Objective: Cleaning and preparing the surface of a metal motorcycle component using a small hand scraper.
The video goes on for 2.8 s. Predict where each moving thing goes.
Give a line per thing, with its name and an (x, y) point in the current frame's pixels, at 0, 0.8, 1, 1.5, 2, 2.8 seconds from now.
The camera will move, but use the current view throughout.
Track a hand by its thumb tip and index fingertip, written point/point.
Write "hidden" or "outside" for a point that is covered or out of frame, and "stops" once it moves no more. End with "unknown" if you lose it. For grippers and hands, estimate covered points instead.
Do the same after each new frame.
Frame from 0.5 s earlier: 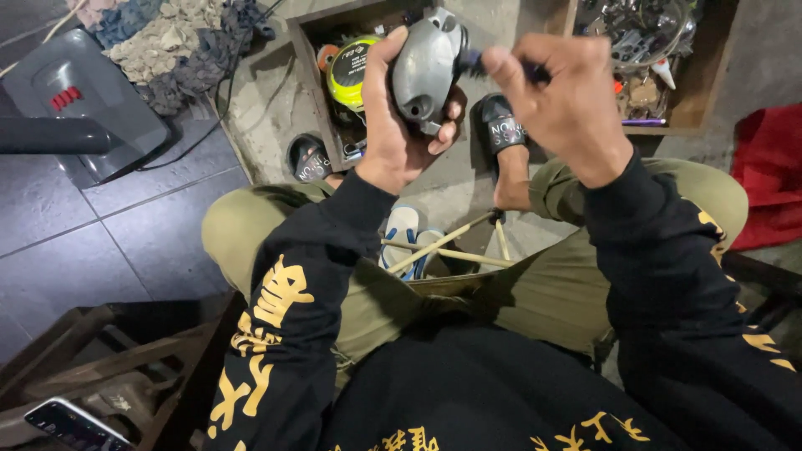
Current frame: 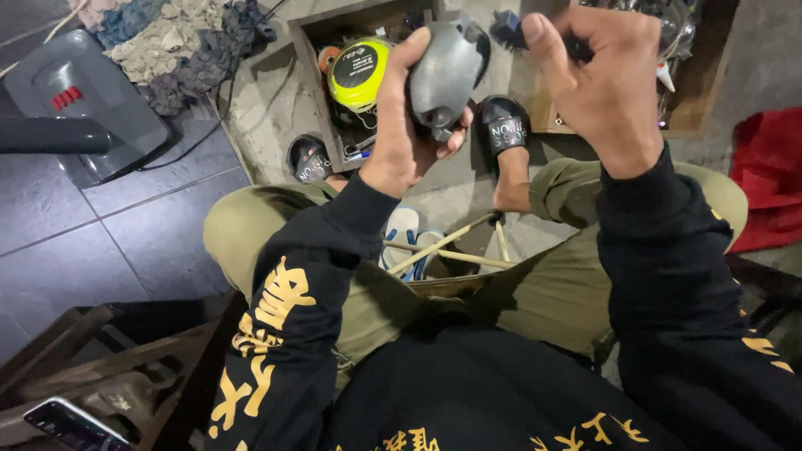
gray metal motorcycle cover: (447, 73) (446, 74) (446, 76) (442, 75) (445, 76) (454, 91)
small dark-handled scraper brush: (541, 38) (502, 95) (525, 54) (500, 95) (505, 77) (520, 64)
left hand: (420, 40)/(472, 83) (418, 36)/(467, 109) (421, 38)/(471, 89) (416, 35)/(462, 100) (424, 39)/(461, 93) (461, 58)/(461, 91)
right hand: (524, 35)/(544, 74) (491, 86)/(528, 112) (511, 58)/(542, 92) (489, 86)/(525, 116) (487, 82)/(531, 113) (502, 68)/(547, 99)

